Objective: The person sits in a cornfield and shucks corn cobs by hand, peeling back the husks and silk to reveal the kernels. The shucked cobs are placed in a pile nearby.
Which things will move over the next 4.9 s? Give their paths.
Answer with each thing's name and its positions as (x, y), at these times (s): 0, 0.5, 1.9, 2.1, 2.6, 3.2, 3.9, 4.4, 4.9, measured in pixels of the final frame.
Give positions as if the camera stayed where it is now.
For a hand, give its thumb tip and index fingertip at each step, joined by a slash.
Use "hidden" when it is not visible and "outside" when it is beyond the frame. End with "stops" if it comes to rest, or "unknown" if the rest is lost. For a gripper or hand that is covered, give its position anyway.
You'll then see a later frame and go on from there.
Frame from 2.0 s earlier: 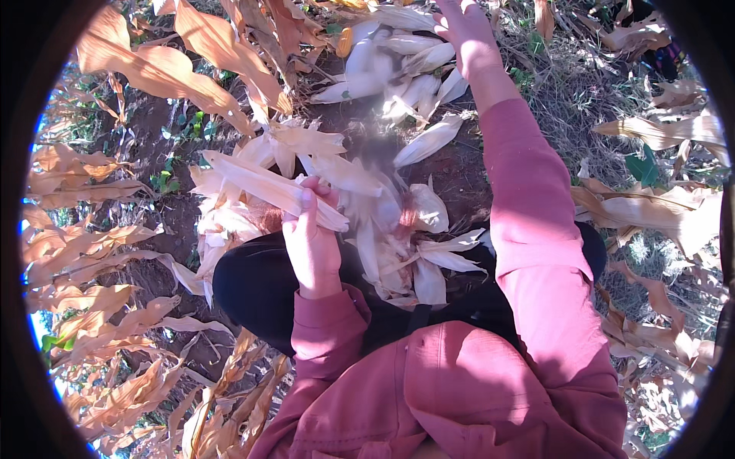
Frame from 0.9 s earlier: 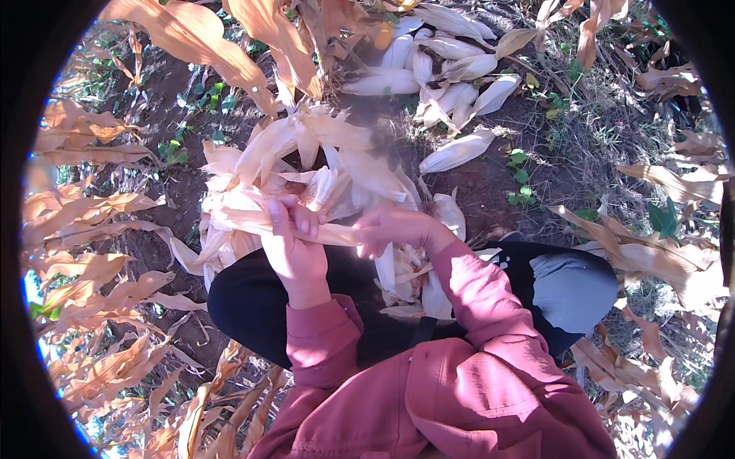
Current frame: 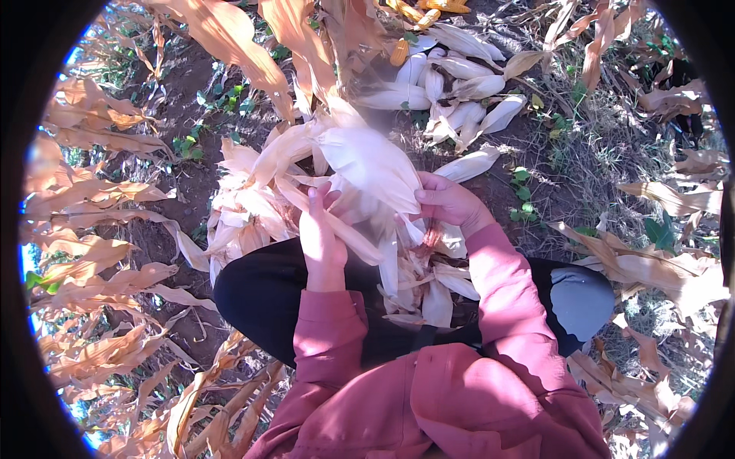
bundle of pale corn husks: (331, 223) (318, 212) (303, 223) (335, 221) (336, 219) (320, 245) (324, 232) (341, 238) (340, 222)
pale corn husk leaf: (370, 166) (346, 201) hidden hidden hidden hidden hidden hidden hidden
pale corn husk leaf: hidden hidden (361, 181) (356, 169) (348, 223) hidden hidden hidden hidden
pale corn husk leaf: hidden (355, 123) (355, 123) (355, 123) (355, 123) (355, 123) (363, 133) (363, 225) (357, 219)
left hand: (309, 189)/(328, 184) (302, 190)/(302, 175) (258, 203)/(269, 192) (295, 185)/(315, 177) (313, 184)/(313, 175) (254, 223)/(283, 244) (290, 199)/(310, 212) (334, 194)/(327, 184) (306, 193)/(307, 186)
right hand: (417, 189)/(397, 178) (414, 196)/(410, 200) (400, 211)/(397, 208) (396, 211)/(386, 214) (374, 239)/(357, 232) (356, 259)/(352, 255) (380, 154)/(372, 146) (381, 230)/(361, 217) (391, 235)/(387, 243)

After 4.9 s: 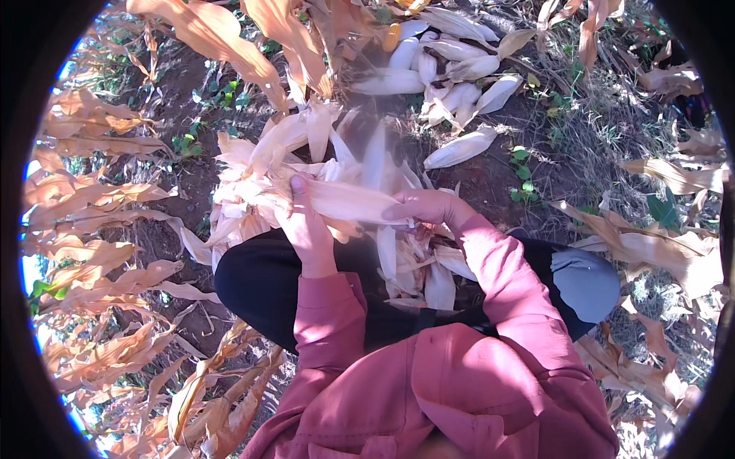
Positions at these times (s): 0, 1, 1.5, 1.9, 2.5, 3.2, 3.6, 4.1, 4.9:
bundle of pale corn husks: (333, 207) (323, 221) (326, 218) (323, 223) (319, 212) (320, 220) (322, 214) (321, 213) (335, 209)
pale corn husk leaf: (374, 156) (368, 149) (341, 212) hidden hidden hidden hidden hidden hidden
pale corn husk leaf: (319, 131) (319, 131) (319, 131) (319, 131) (319, 131) (317, 138) (320, 140) (318, 139) (312, 173)
left hand: (297, 179)/(299, 173) (302, 185)/(303, 181) (292, 183)/(303, 186) (278, 191)/(292, 214) (296, 190)/(299, 198) (299, 198)/(305, 208) (307, 191)/(313, 206) (309, 191)/(317, 204) (328, 181)/(317, 171)
right hand: (385, 216)/(383, 226) (377, 158)/(378, 152) (348, 204)/(344, 196) (345, 210)/(345, 210) (329, 118)/(334, 116) (317, 131)/(331, 114) (319, 133)/(330, 125) (316, 133)/(330, 125) (331, 189)/(334, 174)

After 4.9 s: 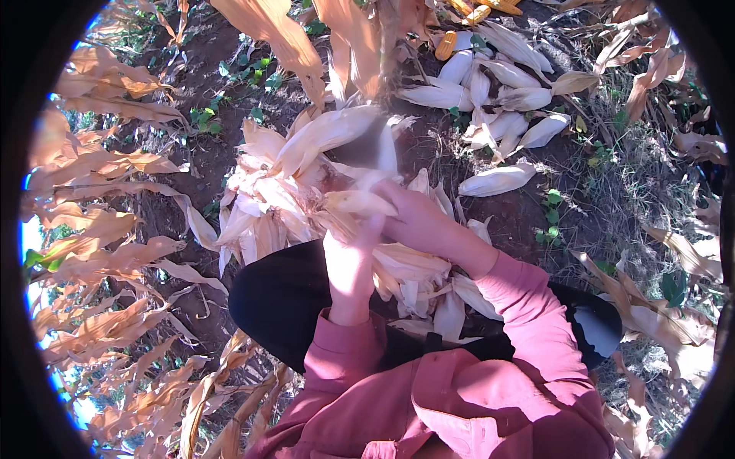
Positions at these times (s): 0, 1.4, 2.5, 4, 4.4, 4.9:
bundle of pale corn husks: (379, 247) (352, 260) (369, 282) (363, 264) (368, 268) (362, 262)
broad pale corn husk leaf: (325, 132) (325, 132) (325, 132) (325, 132) (325, 132) (343, 127)
left hand: (377, 215)/(363, 197) (341, 257)/(343, 209) (340, 231)/(344, 238) (363, 249)/(350, 227) (385, 259)/(390, 255) (369, 235)/(368, 233)
right hand: (374, 219)/(378, 200) (371, 300)/(355, 275) (460, 148)/(465, 149) (405, 236)/(410, 236) (363, 146)/(367, 140) (379, 140)/(378, 140)

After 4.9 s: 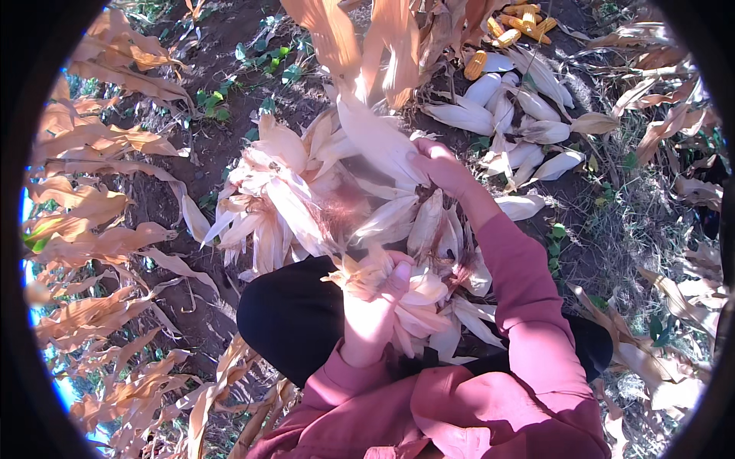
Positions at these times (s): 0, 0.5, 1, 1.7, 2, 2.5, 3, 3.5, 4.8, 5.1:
bundle of pale corn husks: (393, 293) (398, 302) (432, 295) (416, 284) (415, 286) (396, 303) (399, 256) (398, 302) (409, 308) (416, 307)
broad pale corn husk leaf: (379, 140) (427, 254) (451, 251) hidden hidden hidden hidden hidden hidden hidden
wide white corn husk leaf: hidden hidden hidden hidden hidden hidden hidden hidden (428, 237) (457, 222)
left hand: (405, 266)/(401, 262) (388, 264)/(371, 217) (413, 263)/(409, 217) (406, 250)/(402, 224) (398, 246)/(408, 230) (403, 289)/(395, 280) (230, 311)/(250, 254) (416, 303)/(408, 294) (346, 271)/(356, 290) (389, 255)/(386, 271)
right hand: (407, 157)/(404, 155) (457, 257)/(446, 227) (453, 255)/(463, 196) (439, 278)/(427, 239) (411, 309)/(418, 234) (402, 325)/(392, 302) (424, 298)/(408, 276) (426, 328)/(410, 309) (446, 250)/(449, 248) (477, 229)/(475, 230)

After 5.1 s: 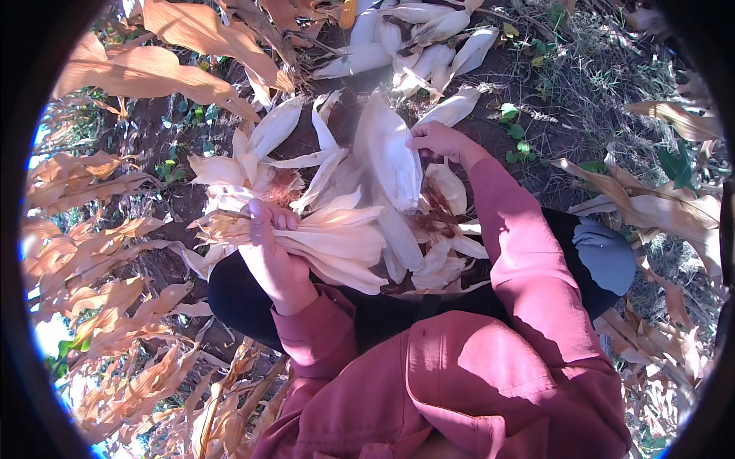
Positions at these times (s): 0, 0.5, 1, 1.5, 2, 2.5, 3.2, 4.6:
bundle of pale corn husks: (310, 239) (343, 231) (321, 218) (306, 221) (341, 221) (341, 217) (332, 206) (334, 229)
wide white corn husk leaf: (388, 151) (367, 155) (312, 163) (312, 157) (335, 134) (358, 111) (343, 166) hidden
left hand: (253, 204)/(265, 218) (333, 173)/(337, 171) (295, 185)/(274, 159) (268, 210)/(255, 168) (292, 185)/(299, 158) (289, 175)/(296, 155) (274, 188)/(280, 170) (290, 197)/(291, 197)
right hand: (410, 148)/(412, 150) (394, 150)/(402, 144) (371, 168)/(369, 159) (413, 78)/(406, 65) (386, 111)/(399, 105) (408, 107)/(405, 95) (395, 159)/(390, 154) (351, 255)/(331, 234)

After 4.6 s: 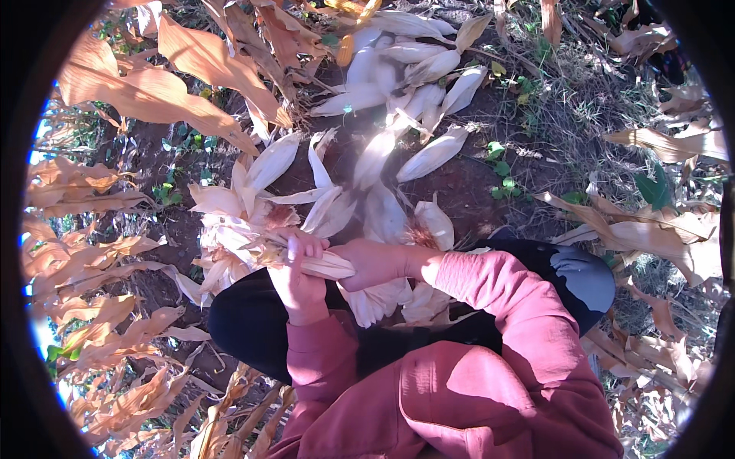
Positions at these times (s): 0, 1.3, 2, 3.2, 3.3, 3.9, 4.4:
bundle of pale corn husks: (331, 266) (356, 258) (358, 256) (326, 260) (327, 266) (332, 230) (311, 330)
cob-shaped pale corn husk: (433, 154) (424, 153) (430, 134) hidden hidden hidden hidden
left hand: (292, 236)/(292, 236) (331, 217)/(327, 223) (342, 222)/(335, 225) (302, 227)/(312, 222) (303, 241)/(308, 233) (234, 314)/(220, 244) (257, 359)/(271, 344)
right hand: (346, 290)/(327, 270) (435, 158)/(435, 160) (443, 143)/(434, 145) (331, 290)/(316, 232) (330, 293)/(322, 261) (341, 262)/(329, 248) (331, 340)/(314, 324)

